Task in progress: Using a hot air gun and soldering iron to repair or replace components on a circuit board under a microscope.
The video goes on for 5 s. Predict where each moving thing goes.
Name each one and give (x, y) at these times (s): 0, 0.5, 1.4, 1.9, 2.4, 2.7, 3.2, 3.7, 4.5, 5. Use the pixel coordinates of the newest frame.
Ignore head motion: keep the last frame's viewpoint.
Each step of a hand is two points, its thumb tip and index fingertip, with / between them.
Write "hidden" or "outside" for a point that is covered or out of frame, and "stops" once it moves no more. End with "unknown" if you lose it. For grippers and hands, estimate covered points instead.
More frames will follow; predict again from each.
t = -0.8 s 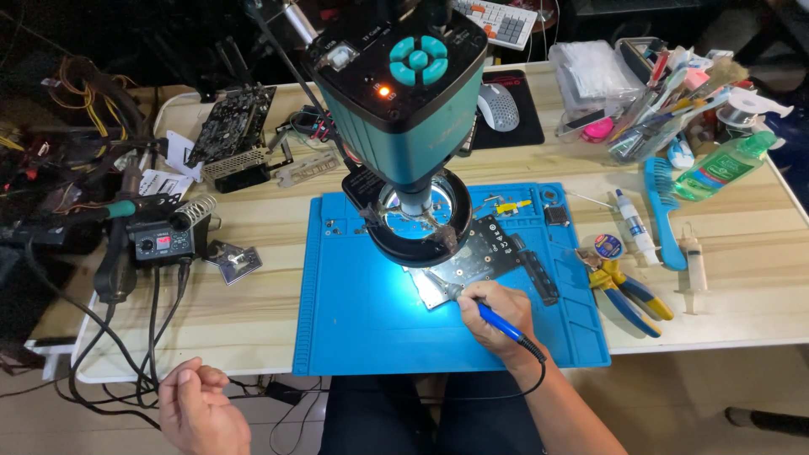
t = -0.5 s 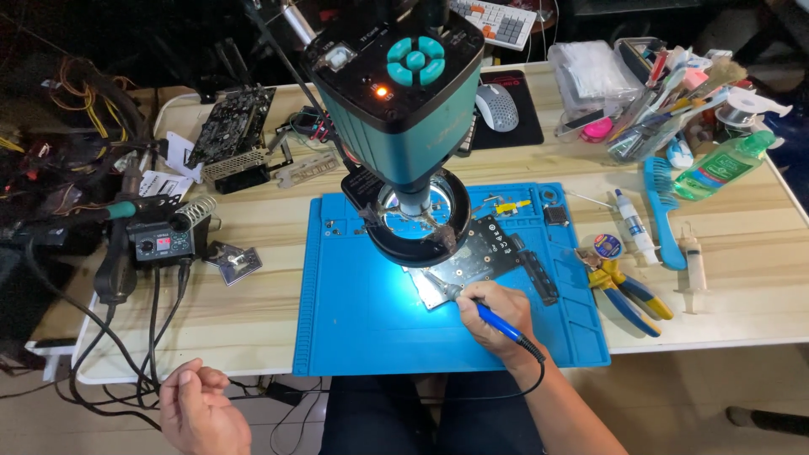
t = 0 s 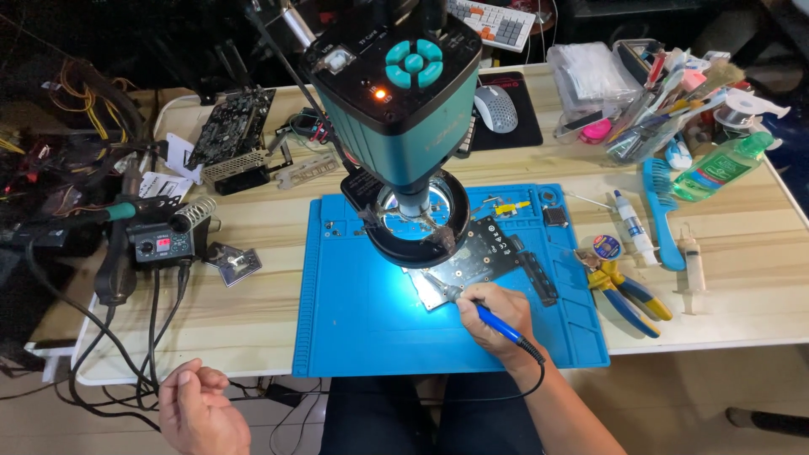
blue-handled soldering iron: (483, 312) (481, 310) (392, 271) (393, 272) (390, 299) (405, 331) (410, 363) (331, 334) (336, 303) (359, 320)
translucent flux syringe: (694, 269) (694, 269) (694, 269) (694, 269) (694, 269) (694, 269) (694, 269) (694, 269) (761, 295) (521, 304)
left hand: (185, 373)/(197, 364) (214, 362)/(224, 354) (321, 328)/(329, 321) (327, 332)/(333, 324) (326, 331)/(333, 324) (326, 333)/(334, 328) (423, 402)/(431, 396) (341, 362)/(346, 357) (342, 336)/(344, 323) (354, 355)/(358, 347)
right hand: (460, 301)/(464, 301) (463, 298)/(466, 298) (383, 258)/(389, 272) (380, 261)/(385, 270) (377, 300)/(379, 299) (398, 340)/(394, 326) (421, 386)/(428, 354) (704, 291)/(698, 274) (759, 319)/(763, 318) (537, 373)/(540, 335)

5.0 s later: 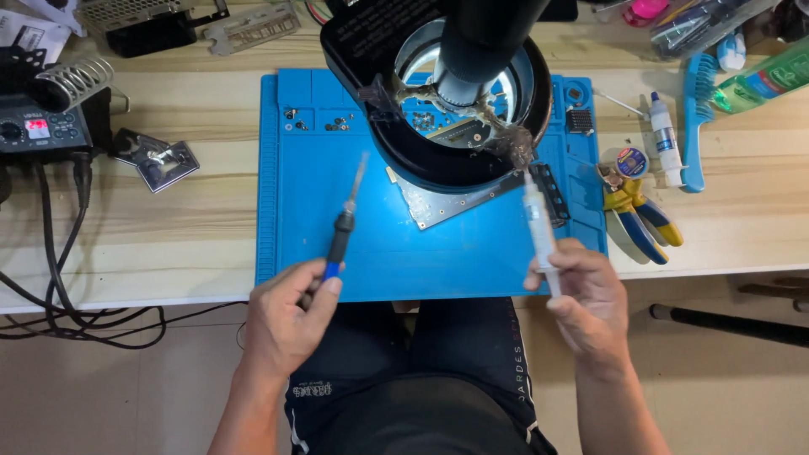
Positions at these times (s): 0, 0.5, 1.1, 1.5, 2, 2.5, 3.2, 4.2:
blue-handled soldering iron: (340, 240) (364, 248) (372, 240) (376, 235) (353, 238) stops
translucent flux syringe: (540, 227) (493, 246) (494, 247) (476, 245) (454, 227) (456, 221) stops
left hand: (335, 283)/(339, 272) (347, 274)/(347, 284) (356, 265)/(348, 287) (359, 260)/(354, 280) (337, 272)/(343, 269) stops
right hand: (552, 306)/(556, 264) (506, 312)/(503, 271) (507, 311)/(502, 270) (495, 302)/(486, 259) (479, 262)/(467, 224) (484, 258)/(471, 220) stops

